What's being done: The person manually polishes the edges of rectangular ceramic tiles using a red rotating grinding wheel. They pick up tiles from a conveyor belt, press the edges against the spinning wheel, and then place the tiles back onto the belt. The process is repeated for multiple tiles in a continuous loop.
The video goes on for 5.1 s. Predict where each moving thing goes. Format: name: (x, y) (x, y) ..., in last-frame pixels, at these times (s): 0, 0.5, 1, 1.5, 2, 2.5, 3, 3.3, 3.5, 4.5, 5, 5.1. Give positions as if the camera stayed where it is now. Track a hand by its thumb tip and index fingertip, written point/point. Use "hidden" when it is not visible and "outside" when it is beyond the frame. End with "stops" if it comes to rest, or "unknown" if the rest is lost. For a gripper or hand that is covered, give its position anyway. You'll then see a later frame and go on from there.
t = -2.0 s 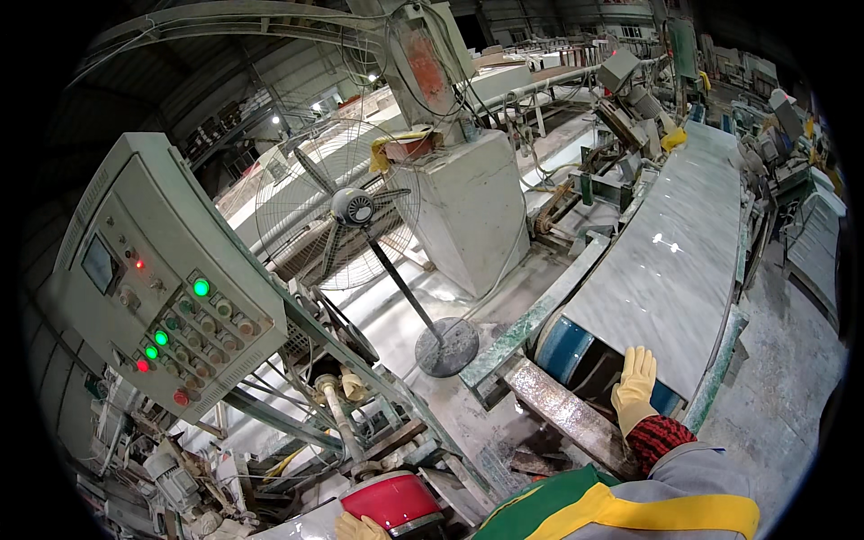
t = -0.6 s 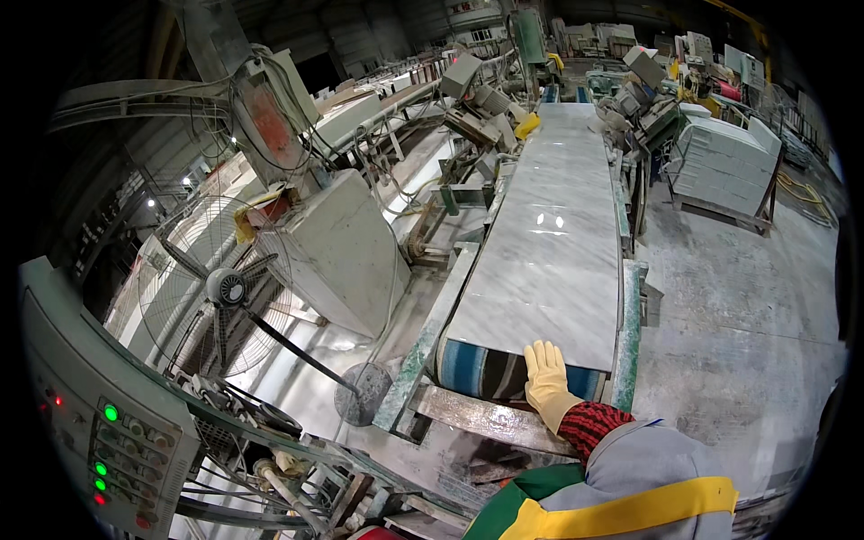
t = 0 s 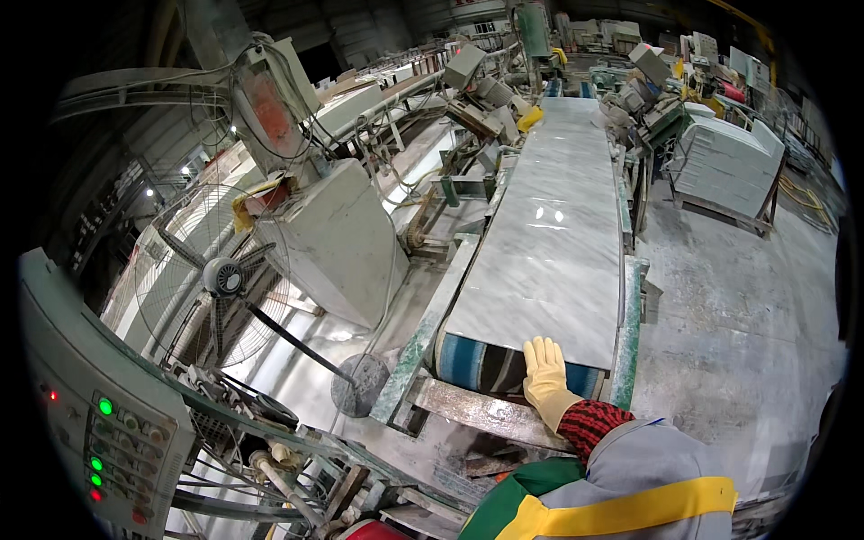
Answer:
grey marbled rectangular tile: (532, 328) (532, 328) (532, 328) (532, 328) (532, 328) (532, 328) (525, 338) (520, 347) (501, 351) (484, 400) (476, 408) (468, 419)
right hand: (530, 373)/(530, 342) (530, 375)/(530, 344) (530, 377)/(530, 346) (530, 380)/(529, 347) (529, 381)/(528, 348) (530, 382)/(528, 350) (523, 353)/(511, 330) (524, 369)/(511, 344) (519, 364)/(514, 332) (517, 384)/(526, 366) (528, 403)/(532, 386) (526, 411)/(531, 395)

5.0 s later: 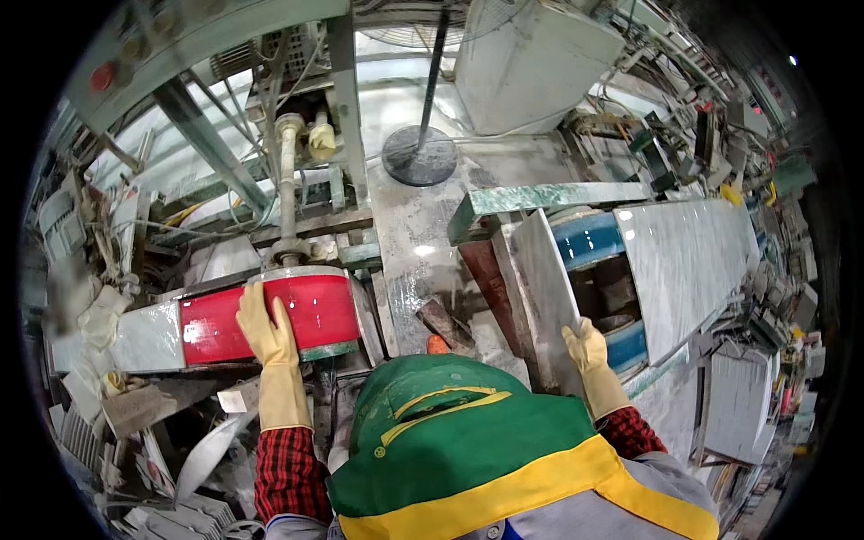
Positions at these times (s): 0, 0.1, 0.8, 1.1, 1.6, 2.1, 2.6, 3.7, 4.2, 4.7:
grey marbled rectangular tile: (547, 292) (535, 291) (274, 296) (259, 312) (249, 316) (256, 313) (235, 320) (224, 328) (207, 324) (205, 324)
grey marbled rectangular tile: (657, 277) (657, 277) (657, 277) (657, 277) (657, 277) (657, 277) (657, 277) (657, 277) (641, 286) (639, 289)
left hand: (279, 301)/(264, 283) (294, 299)/(281, 278) (284, 316)/(293, 295) (245, 325)/(256, 318) (240, 332)/(250, 322) (263, 358)/(290, 356) (319, 297)/(294, 264) (300, 305)/(282, 280) (285, 319)/(259, 295) (284, 326)/(255, 300)
right hand: (564, 331)/(576, 324) (559, 335)/(570, 328) (369, 230)/(367, 200) (403, 252)/(389, 263) (349, 271)/(362, 276) (336, 288)/(370, 285) (334, 295)/(355, 288) (612, 314)/(633, 297) (621, 299)/(640, 279) (619, 303)/(635, 279)

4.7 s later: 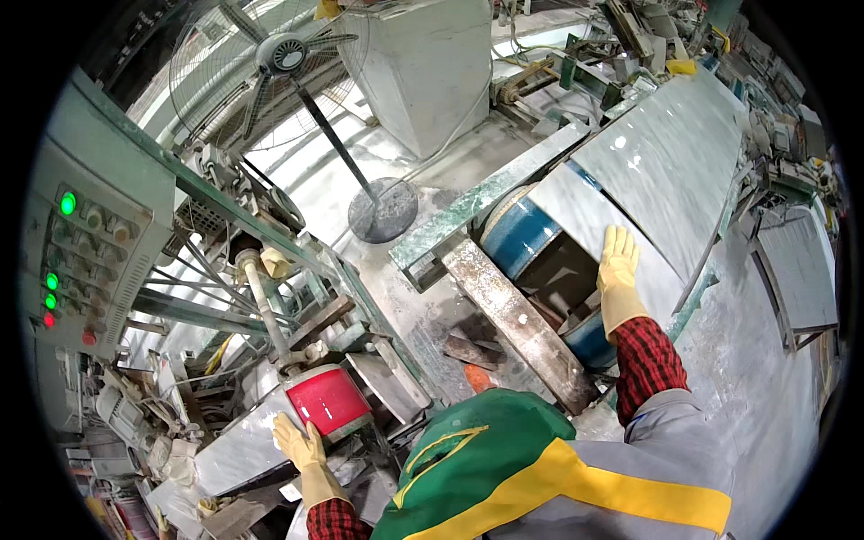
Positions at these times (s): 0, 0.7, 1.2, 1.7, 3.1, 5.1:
grey marbled rectangular tile: (246, 445) (238, 455) (235, 455) (228, 459) (216, 469) (208, 471)
grey marbled rectangular tile: (610, 242) (581, 264) (580, 266) (520, 303) (514, 308) (477, 334)
left hand: (310, 423)/(279, 412) (299, 423)/(276, 414) (296, 425)/(275, 417) (292, 422)/(269, 414) stops
right hand: (608, 260)/(612, 226) (599, 253)/(622, 229) (602, 256)/(623, 240) (557, 291)/(576, 282) (555, 309)/(562, 291) (532, 332)/(538, 309)

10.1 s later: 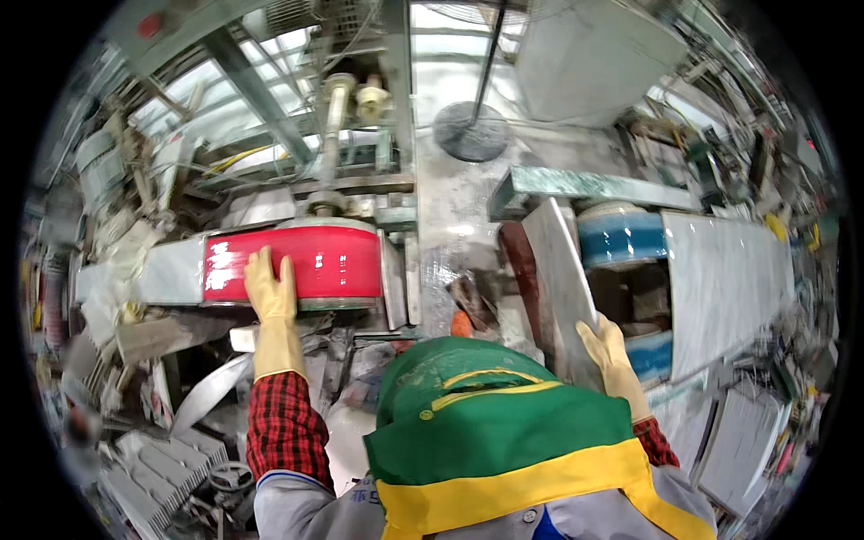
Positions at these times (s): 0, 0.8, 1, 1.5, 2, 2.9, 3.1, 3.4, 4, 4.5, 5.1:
grey marbled rectangular tile: (563, 293) (270, 240) (278, 261) (266, 265) (252, 268) (246, 261) (255, 255) hidden hidden hidden (243, 250)
grey marbled rectangular tile: (690, 292) (690, 292) (690, 292) (690, 292) (690, 292) (690, 292) (690, 292) (688, 294) (677, 306) (673, 310) (665, 302)
left hand: (286, 260)/(267, 247) (294, 257)/(303, 256) (280, 270)/(288, 275) (265, 280)/(275, 275) (280, 310)/(304, 321) (326, 261)/(311, 227) (340, 266)/(319, 229) (332, 264)/(313, 233) (332, 252)/(306, 237) (337, 257)/(308, 238) (307, 261)/(283, 239)
right hand: (579, 325)/(584, 313) (417, 158)/(421, 127) (441, 209)/(424, 224) (374, 226)/(394, 247) (357, 235)/(366, 237) (566, 266)/(584, 248) (627, 301)/(655, 285) (651, 303)/(671, 290) (634, 303)/(652, 287) (632, 297)/(660, 292) (649, 311)/(659, 308)

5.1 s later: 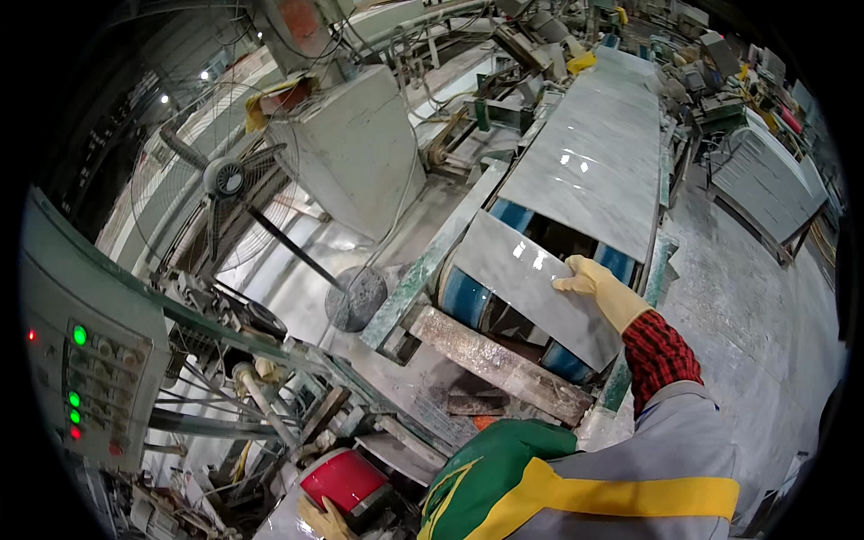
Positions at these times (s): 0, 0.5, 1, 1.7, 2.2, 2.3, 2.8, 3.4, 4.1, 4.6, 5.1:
grey marbled rectangular tile: (285, 520) outside (266, 534) hidden hidden hidden hidden (258, 531) stops
grey marbled rectangular tile: (537, 286) (496, 335) (474, 366) (470, 361) (471, 360) (471, 360) (471, 361) (471, 359) (468, 362) (469, 359) hidden
left hand: (325, 497)/(301, 495) (320, 502)/(300, 497) (321, 497)/(303, 497) (334, 485)/(305, 485) (330, 488)/(302, 489) (328, 488)/(302, 489) (325, 492)/(299, 493) (320, 494)/(296, 495) (340, 477)/(308, 474) (335, 481)/(304, 477) (330, 483)/(302, 480)
right hand: (556, 286)/(566, 268) (522, 332)/(532, 319) (502, 366)/(512, 356) (509, 372)/(510, 355) (508, 372)/(511, 357) (508, 371)/(511, 356) (508, 372)/(507, 354) (508, 372)/(509, 352) (508, 373)/(508, 352) (511, 372)/(503, 348) unknown

